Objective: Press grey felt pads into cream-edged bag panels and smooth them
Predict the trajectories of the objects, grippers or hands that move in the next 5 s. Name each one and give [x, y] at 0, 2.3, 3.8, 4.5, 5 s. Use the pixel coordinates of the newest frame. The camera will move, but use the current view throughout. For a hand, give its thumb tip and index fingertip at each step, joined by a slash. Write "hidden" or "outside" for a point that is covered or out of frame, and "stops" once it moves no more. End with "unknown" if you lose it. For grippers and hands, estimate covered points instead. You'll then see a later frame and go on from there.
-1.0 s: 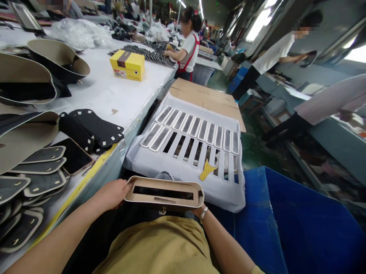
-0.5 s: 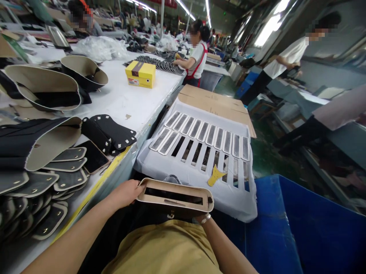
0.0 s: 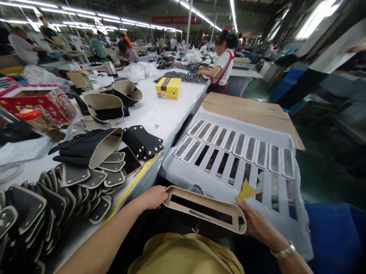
black bag shell with cream-edged opening: [203, 217] hidden hidden [222, 202] [222, 202]
cream-edged grey felt panel with black lining: [184, 147] [188, 145] [214, 115] [249, 120] [234, 181]
left hand: [168, 195]/[166, 200] [186, 149]/[185, 150] [201, 120]/[204, 118] [227, 162]/[229, 164] [190, 183]/[178, 138]
right hand: [236, 206]/[229, 207] [193, 171]/[192, 161] [195, 162]/[198, 155] [240, 136]/[239, 127] [243, 193]/[235, 174]

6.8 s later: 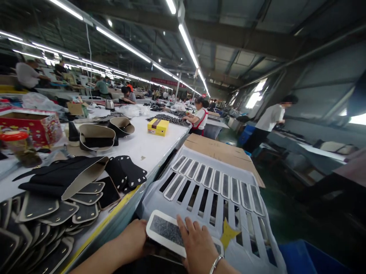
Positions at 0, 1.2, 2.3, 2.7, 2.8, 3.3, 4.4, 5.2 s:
black bag shell with cream-edged opening: [169, 257] [165, 272] [162, 271] [164, 273] [164, 273] [165, 271] [172, 273] outside
cream-edged grey felt panel with black lining: [178, 235] [170, 241] [176, 246] [178, 249] [179, 248] [180, 246] [178, 249] [177, 248]
left hand: [154, 245]/[153, 236] [145, 273]/[152, 267] [148, 265]/[148, 263] [150, 224]/[148, 222] [152, 222]/[148, 225] [153, 208]/[151, 216] [145, 261]/[154, 253] outside/[179, 268]
right hand: [183, 257]/[177, 216] [170, 265]/[167, 230] [172, 268]/[163, 233] [170, 266]/[163, 232] [170, 267]/[163, 232] [173, 266]/[163, 230] [205, 261]/[206, 258] [203, 258]/[202, 248]

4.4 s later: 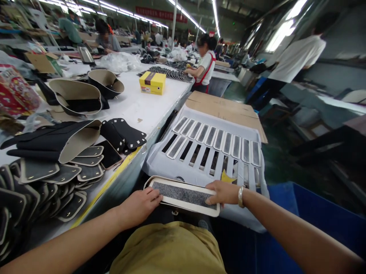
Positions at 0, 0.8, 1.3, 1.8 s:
black bag shell with cream-edged opening: [178, 211] [190, 214] [188, 217] [190, 215]
left hand: [154, 205]/[162, 199] [180, 222]/[184, 208] [183, 211]/[194, 205] [190, 213]/[206, 204]
right hand: [208, 203]/[209, 200] [206, 200]/[206, 194] [210, 204]/[211, 206] [210, 197]/[209, 204]

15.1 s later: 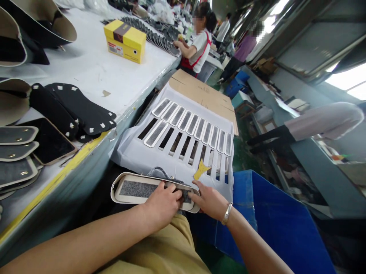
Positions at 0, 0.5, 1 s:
right hand: [191, 193]/[192, 192] [191, 191]/[191, 199] unknown

